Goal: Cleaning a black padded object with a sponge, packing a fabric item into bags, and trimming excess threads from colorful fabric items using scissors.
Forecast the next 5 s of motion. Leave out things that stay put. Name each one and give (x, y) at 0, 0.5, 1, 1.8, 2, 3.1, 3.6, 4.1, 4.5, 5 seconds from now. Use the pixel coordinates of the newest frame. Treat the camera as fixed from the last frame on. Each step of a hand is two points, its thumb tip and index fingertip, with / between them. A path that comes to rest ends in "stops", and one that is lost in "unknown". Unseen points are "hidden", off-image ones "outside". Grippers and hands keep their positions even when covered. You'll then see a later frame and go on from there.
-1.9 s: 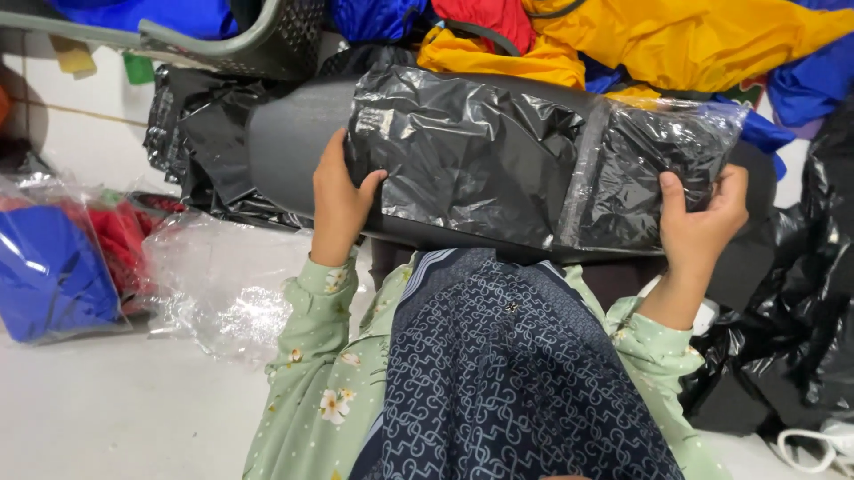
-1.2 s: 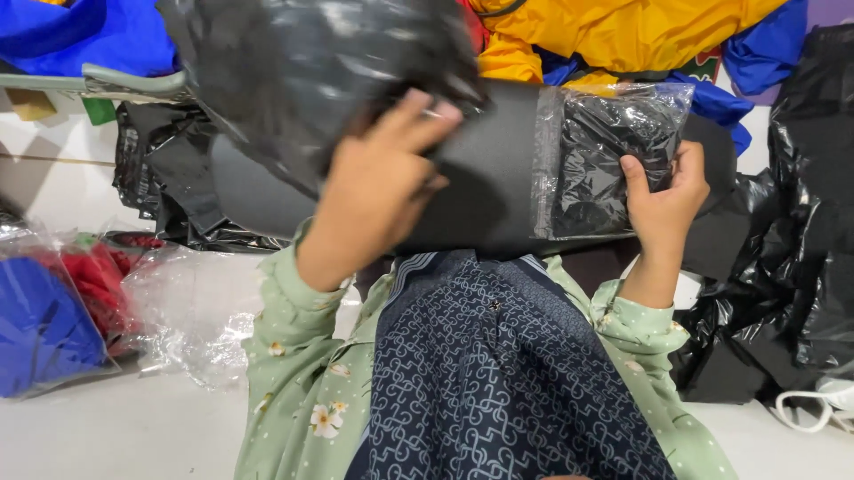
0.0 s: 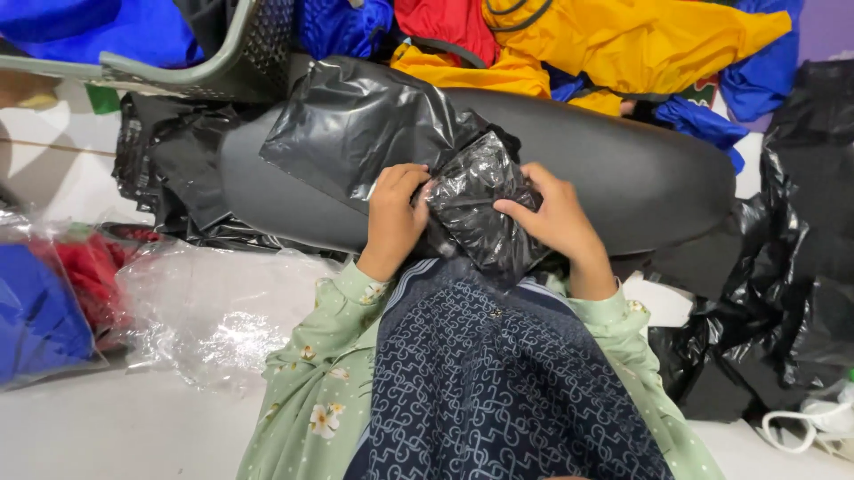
black plastic mailer bag: (371, 133) (366, 138) (379, 138) (371, 148) (373, 149) (469, 142) (455, 135) (455, 142) (468, 163) (476, 180)
clear packet of black fabric: (483, 207) (478, 223) (483, 213) hidden hidden hidden hidden hidden hidden hidden
left hand: (429, 182)/(430, 180) (437, 179)/(443, 175) (437, 187)/(461, 164) (440, 201)/(458, 174) (458, 211)/(469, 179) (503, 241)/(517, 218) (488, 250)/(509, 221) (436, 207)/(461, 196) (428, 246)/(439, 232) (437, 251)/(431, 246)
right hand: (501, 205)/(514, 181) (472, 221)/(486, 192) (509, 245)/(511, 196) (469, 232)/(461, 187) (496, 198)/(490, 176) (514, 262)/(499, 240) (493, 241)/(503, 243) (549, 206)/(544, 164) (561, 215)/(550, 217) (556, 221)/(538, 230)

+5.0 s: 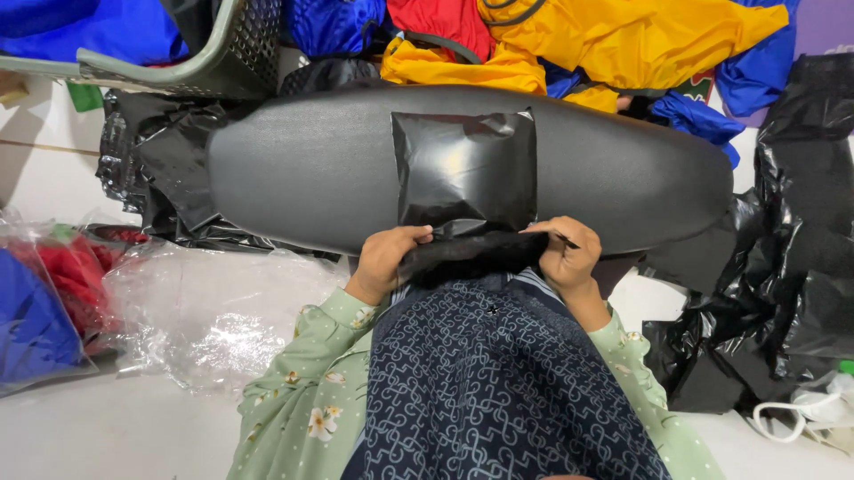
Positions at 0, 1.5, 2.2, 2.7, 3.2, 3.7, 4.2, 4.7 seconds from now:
black plastic mailer bag: (467, 180) (471, 174) (469, 171) (467, 168) (467, 170) (465, 165) (462, 160) (463, 167)
left hand: (428, 253)/(422, 247) (504, 202)/(502, 139) (494, 192)/(496, 135) (487, 177)/(495, 133) (477, 169)/(495, 138) (459, 145)/(453, 108) (454, 141)/(451, 105) (452, 144)/(451, 115)
right hand: (549, 221)/(531, 230) (449, 202)/(459, 132) (446, 181)/(462, 121) (458, 164)/(464, 117) (465, 161)/(471, 114) (457, 160)/(458, 115) (459, 144)/(458, 104) (452, 153)/(458, 106)

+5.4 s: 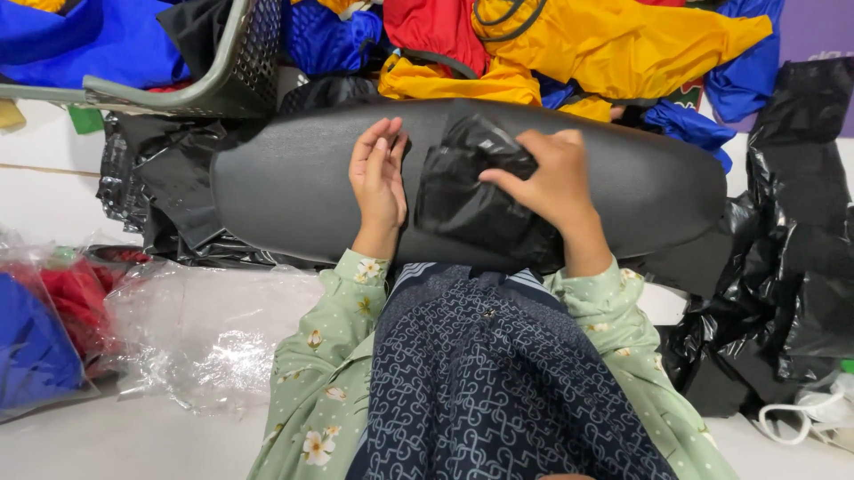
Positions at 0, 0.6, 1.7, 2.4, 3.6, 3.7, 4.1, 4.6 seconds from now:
black plastic mailer bag: (480, 189) (478, 190) (491, 186) (490, 193) (500, 231) (527, 230) (731, 211) hidden
left hand: (383, 141)/(385, 123) (406, 148)/(418, 124) (468, 157)/(460, 117) (467, 160)/(458, 120) (436, 150)/(442, 128) (436, 150)/(441, 127) (456, 156)/(463, 141) (476, 162)/(480, 145)
right hand: (481, 181)/(514, 147) (472, 237)/(485, 203) (467, 164)/(466, 122) (454, 192)/(466, 137) (532, 218)/(537, 199) (565, 223)/(570, 204) (771, 234)/(796, 216) (795, 271)/(815, 256)

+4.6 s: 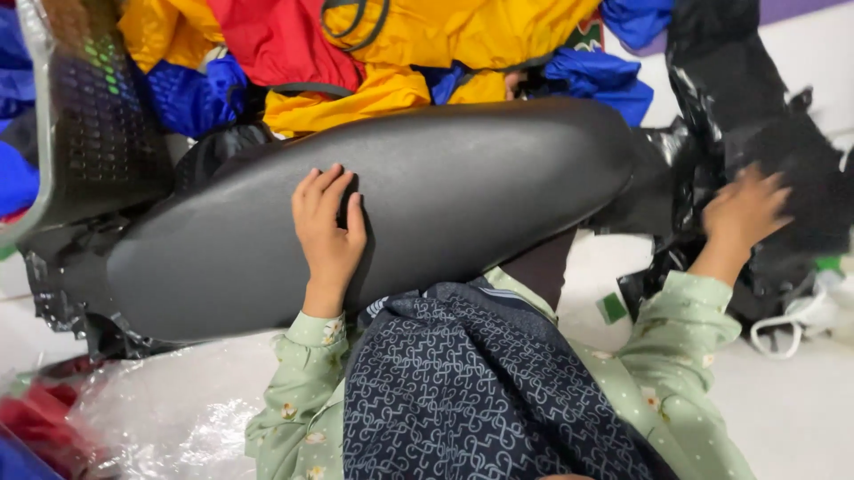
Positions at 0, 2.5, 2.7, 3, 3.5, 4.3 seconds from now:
bright yellow fabric cover: hidden hidden outside outside (337, 58) outside
left hand: (352, 194)/(350, 176) (274, 4)/outside outside outside (365, 77)/(362, 47) (222, 15)/(225, 7)

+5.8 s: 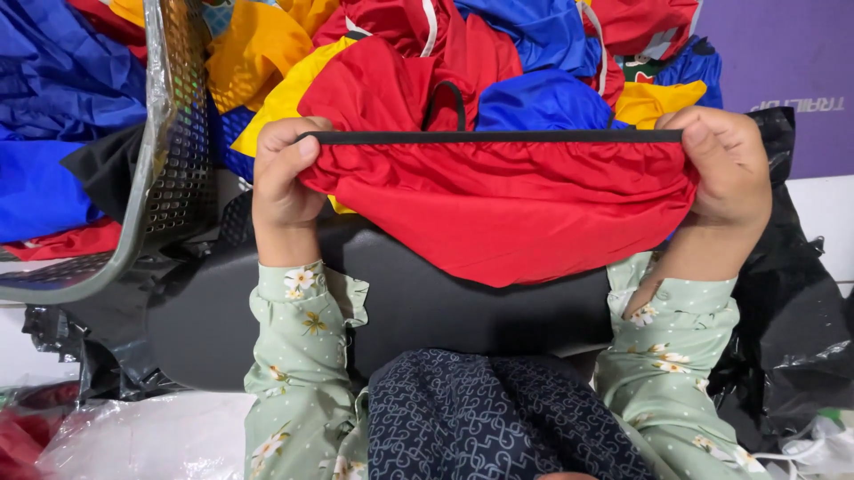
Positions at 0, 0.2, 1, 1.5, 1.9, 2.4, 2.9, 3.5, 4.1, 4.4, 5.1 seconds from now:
red fabric cover with black trim: (496, 200) (508, 191) (454, 175) (466, 178) (452, 171) (437, 193) (449, 199) (468, 210) (468, 216) (468, 215) (475, 219)
left hand: (316, 144)/(315, 164) (333, 125)/(335, 143) (297, 228)/(277, 197) (327, 136)/(327, 111) (452, 301)/(422, 121) (394, 252)/(380, 223) (256, 176)/(272, 134) (496, 210)/(520, 167) (500, 223)/(499, 208) (509, 224)/(494, 210) (425, 169)/(479, 164)
right hand: (691, 121)/(658, 147) (692, 114)/(663, 139) (653, 105)/(678, 95) (599, 151)/(605, 176) (571, 169)/(604, 195) (505, 265)/(510, 227) (591, 155)/(615, 136) (597, 196)/(585, 193) (597, 212)/(585, 188) (586, 209)/(578, 182) (581, 197)/(581, 167)

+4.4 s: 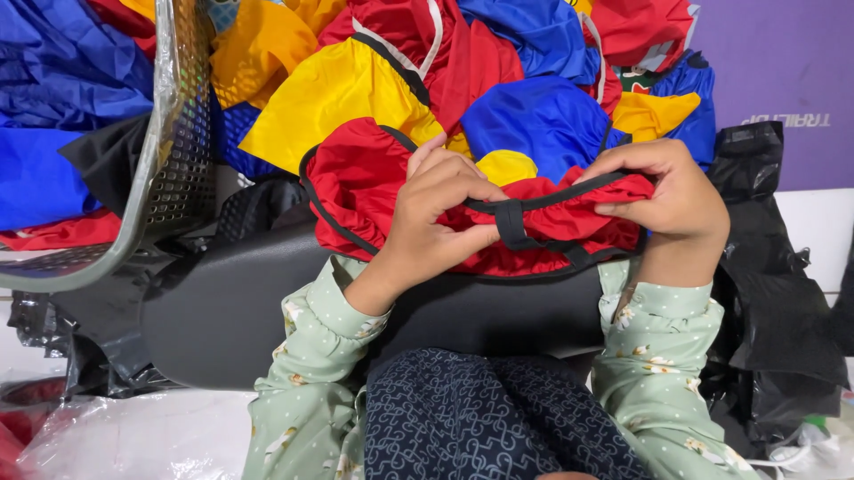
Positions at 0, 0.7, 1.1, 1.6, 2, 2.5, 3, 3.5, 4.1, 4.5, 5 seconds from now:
red fabric cover with black trim: (474, 213) (481, 217) (467, 228) (430, 208) (431, 211) (424, 218) (431, 225) (435, 197) (437, 137) (435, 147) (446, 149)
black-handled scissors: hidden hidden hidden hidden hidden hidden (833, 252) (564, 148) (581, 139) (542, 155) (546, 155)
left hand: (516, 221)/(501, 207) (436, 164)/(487, 162) (442, 196)/(496, 163) (453, 178)/(456, 160) (417, 191)/(414, 193) (401, 185)/(407, 175) (533, 159)/(553, 115) (474, 127)/(474, 101) (465, 99)/(475, 89) (495, 164)/(496, 107) (478, 138)/(475, 112)
right hand: (589, 210)/(581, 184) (584, 198)/(585, 170) (644, 209)/(672, 151) (600, 338)/(618, 339) (581, 343)/(590, 338) (609, 346)/(607, 337) (830, 277)/(830, 248) (519, 173)/(552, 125) (525, 145)/(573, 109) (497, 172)/(517, 140) (515, 157)/(536, 118)

